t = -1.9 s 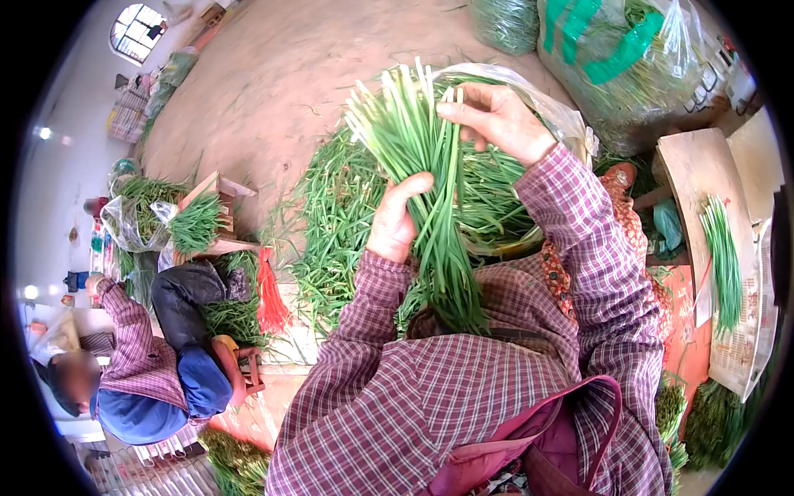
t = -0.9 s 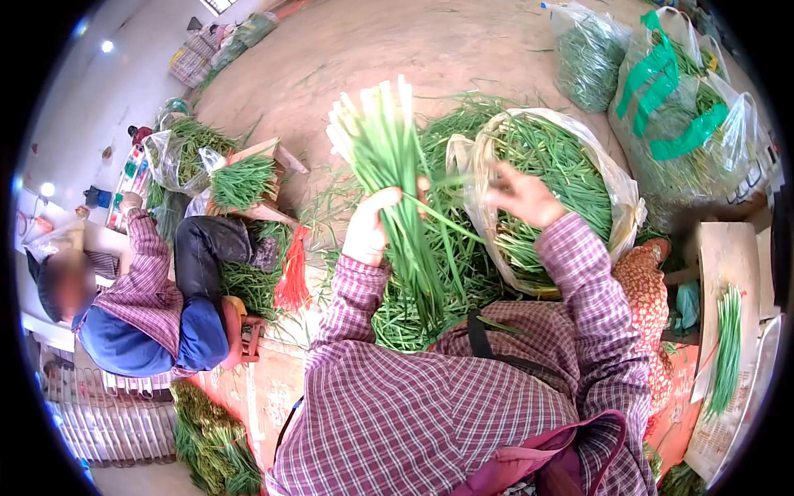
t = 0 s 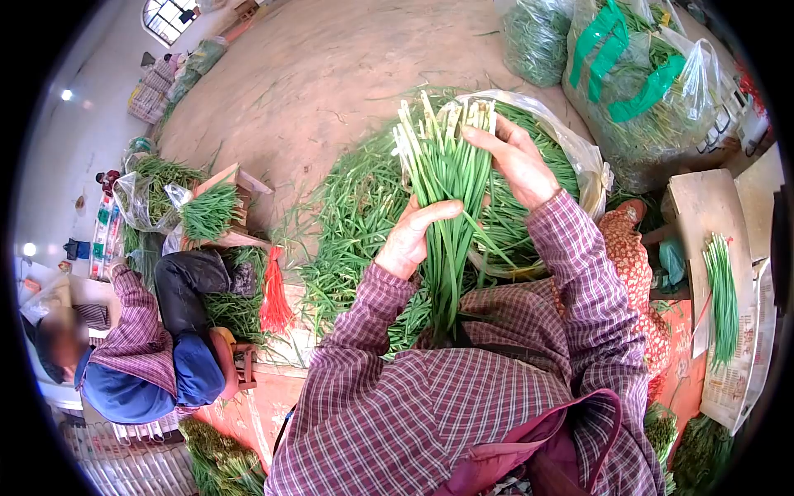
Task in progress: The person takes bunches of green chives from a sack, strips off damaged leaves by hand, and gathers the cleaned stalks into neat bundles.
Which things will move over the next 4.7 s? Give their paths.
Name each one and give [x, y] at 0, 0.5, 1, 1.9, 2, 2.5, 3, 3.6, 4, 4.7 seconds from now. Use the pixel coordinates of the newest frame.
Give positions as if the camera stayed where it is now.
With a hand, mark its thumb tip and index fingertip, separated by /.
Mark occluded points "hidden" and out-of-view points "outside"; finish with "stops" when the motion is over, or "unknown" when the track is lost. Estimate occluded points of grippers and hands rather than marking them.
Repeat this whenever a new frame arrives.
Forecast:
bunch of green chives: [447, 198] [464, 215] [457, 216] [475, 215] [476, 215] [476, 221] [481, 210] [466, 212] stops
left hand: [458, 206]/[467, 178] [476, 228]/[472, 201] [467, 224]/[466, 201] [477, 193]/[473, 173] [476, 193]/[472, 172] [452, 178]/[454, 174] [488, 164]/[484, 151] [465, 164]/[458, 152] [465, 165]/[460, 156] [456, 166]/[458, 160]
right hand: [464, 133]/[458, 118] [508, 108]/[504, 113] [513, 152]/[510, 136] [486, 156]/[488, 136] [491, 153]/[492, 135] [512, 144]/[508, 135] [502, 143]/[492, 137] [505, 146]/[502, 143] [485, 148]/[483, 148] [472, 134]/[469, 136]

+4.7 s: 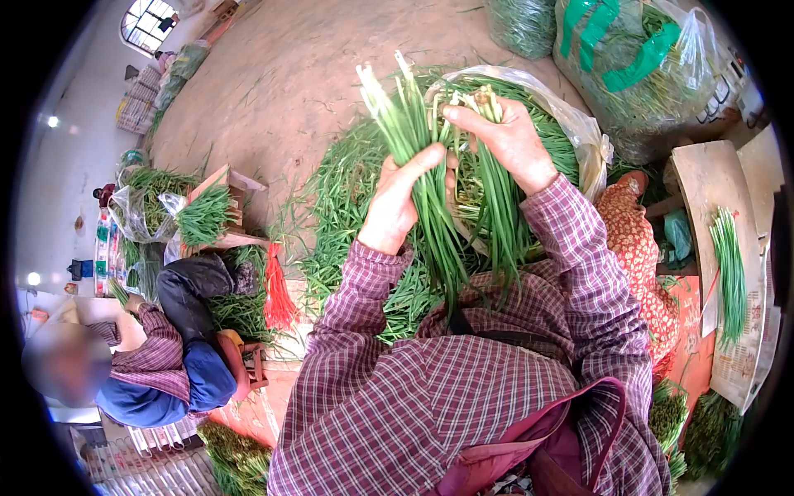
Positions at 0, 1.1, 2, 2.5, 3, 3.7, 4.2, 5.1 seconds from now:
bunch of green chives: [447, 198] [441, 207] [472, 193] [441, 207] [420, 211] [485, 182] [457, 185] [473, 191]
left hand: [438, 150]/[441, 143] [426, 143]/[432, 130] [465, 167]/[471, 157] [432, 153]/[440, 144] [413, 154]/[420, 148] [435, 155]/[443, 148] [451, 165]/[457, 154] [423, 154]/[427, 148]
right hand: [452, 114]/[450, 116] [474, 106]/[469, 112] [482, 96]/[473, 102] [466, 139]/[464, 139] [467, 138]/[470, 127] [485, 98]/[479, 99] [438, 118]/[449, 118] [446, 127]/[453, 124]

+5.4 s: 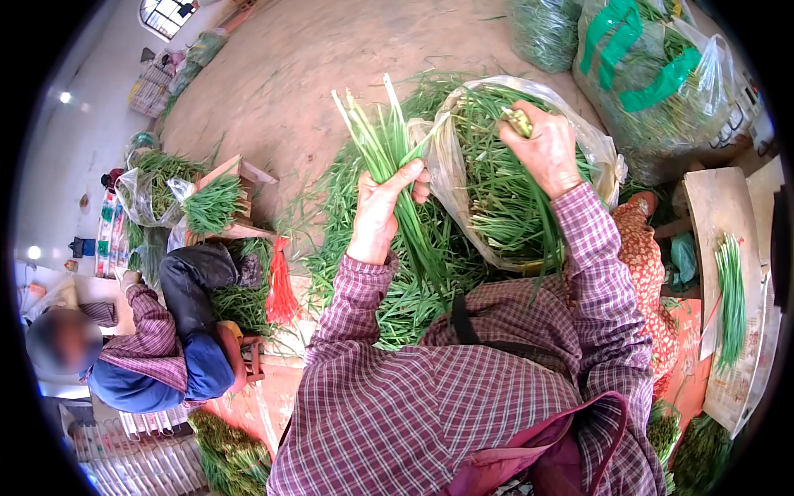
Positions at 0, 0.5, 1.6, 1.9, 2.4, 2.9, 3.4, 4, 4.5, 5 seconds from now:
bunch of green chives: [527, 205] [503, 199] [503, 201] [507, 206] [517, 201] [528, 203] [492, 198] [503, 197] [507, 200] [509, 202]
left hand: [418, 166]/[422, 162] [440, 166]/[448, 161] [455, 156]/[464, 151] [466, 164]/[469, 156] [461, 179]/[465, 170] [423, 162]/[431, 154] [460, 170]/[462, 165] [437, 159]/[433, 147] [429, 153]/[445, 152] [430, 156]/[434, 147]
right hand: [501, 124]/[509, 114] [501, 110]/[497, 121] [483, 134]/[478, 128] [479, 142]/[479, 133] [493, 130]/[486, 133] [479, 161]/[494, 151] [450, 136]/[462, 133] [475, 122]/[472, 125] [485, 120]/[475, 121] [489, 117]/[481, 119]

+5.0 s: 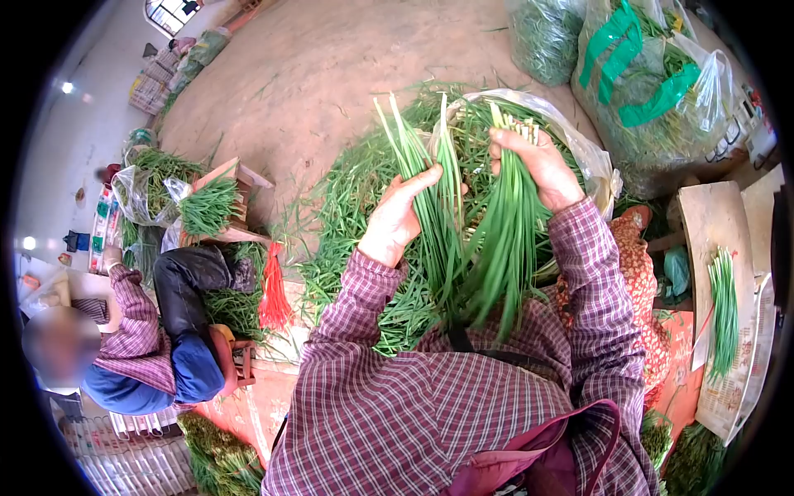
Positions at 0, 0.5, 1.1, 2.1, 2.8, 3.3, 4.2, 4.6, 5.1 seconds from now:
bunch of green chives: [509, 217] [507, 215] [491, 210] [486, 217] [491, 206] [541, 169] [570, 283] [551, 270] [561, 276]
left hand: [433, 169]/[436, 160] [426, 165]/[443, 167] [437, 177]/[452, 178] [458, 186]/[464, 187] [461, 182]/[470, 177] [432, 196]/[439, 160] [574, 200]/[593, 216] [567, 182]/[571, 177] [580, 211]/[579, 187]
right hand: [493, 133]/[484, 134] [484, 138]/[484, 141] [455, 136]/[456, 135] [447, 151]/[456, 146] [489, 131]/[483, 127] [554, 95]/[545, 91] [569, 186]/[552, 160] [591, 233]/[603, 219] [609, 208]/[615, 201]

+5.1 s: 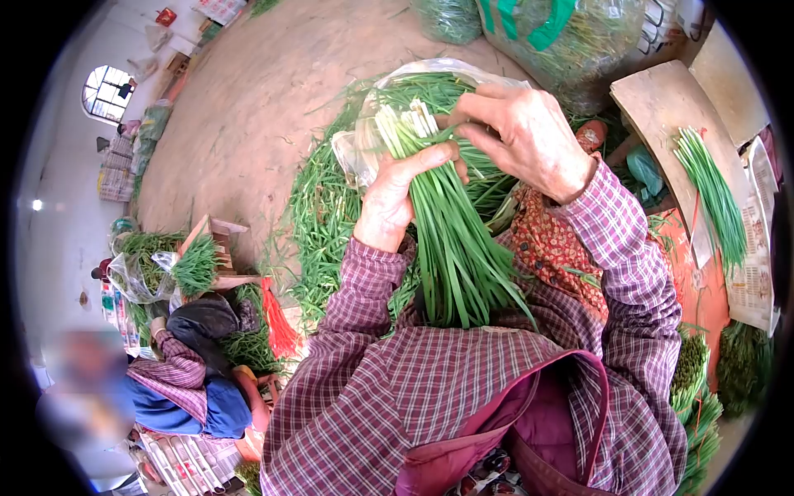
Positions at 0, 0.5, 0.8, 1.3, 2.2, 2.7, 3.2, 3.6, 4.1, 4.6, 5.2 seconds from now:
bunch of green chives: [449, 217] [343, 167] [324, 154] [303, 152] [298, 158] [478, 191] [505, 221] [488, 222] [511, 221] [517, 222] [521, 238]
left hand: [442, 145]/[445, 123] [273, 112]/[276, 103] [231, 115]/[232, 111] [227, 116]/[231, 113] [221, 119]/[222, 116] [561, 228]/[571, 220] [585, 287]/[603, 278] [578, 297]/[600, 284] [577, 294]/[571, 289] [577, 295]/[578, 288] [577, 306]/[593, 302]
right hand: [469, 128]/[472, 118] [501, 47]/[502, 40] [396, 147]/[390, 126] [376, 148]/[365, 143] [398, 149]/[396, 140] [563, 142]/[559, 136] [522, 195]/[522, 191] [474, 182]/[483, 176] [482, 52]/[469, 30] [557, 208]/[558, 197] [563, 146]/[571, 148]

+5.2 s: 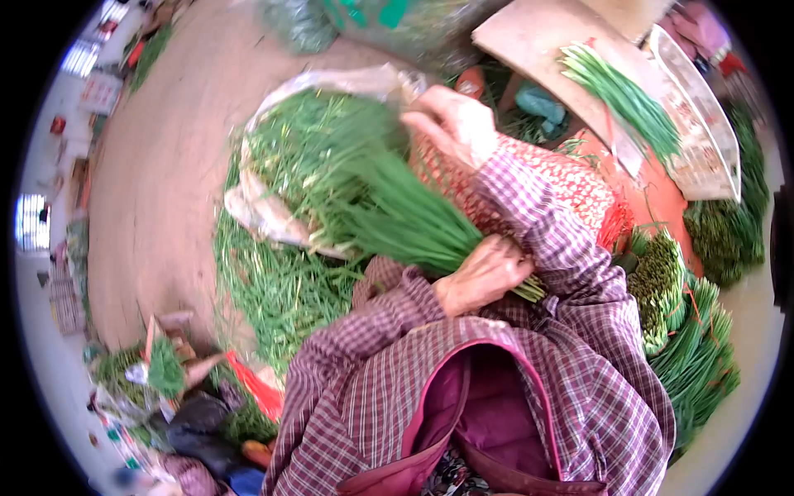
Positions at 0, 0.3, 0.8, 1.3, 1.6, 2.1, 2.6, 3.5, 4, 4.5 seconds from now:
bunch of green chives: [422, 223] [421, 157] [651, 83] [615, 84] [595, 76] stops
bunch of green chives: hidden hidden hidden hidden hidden hidden [345, 217] [348, 226] [345, 221] [324, 192]
left hand: [504, 268]/[519, 258] [471, 135]/[459, 119] outside [442, 64]/[442, 58] [342, 194]/[344, 191] [339, 254]/[320, 232] [307, 303]/[296, 296] [329, 256]/[330, 256] [330, 251]/[313, 248] [318, 238]/[316, 236]
right hand: [412, 121]/[425, 118] [469, 137]/[460, 32] [624, 111]/[636, 46] [624, 96]/[627, 57] [586, 72]/[594, 44] [489, 79]/[483, 51] [345, 226]/[329, 203] [345, 245]/[322, 225] [345, 242]/[315, 218] [336, 199]/[324, 171]

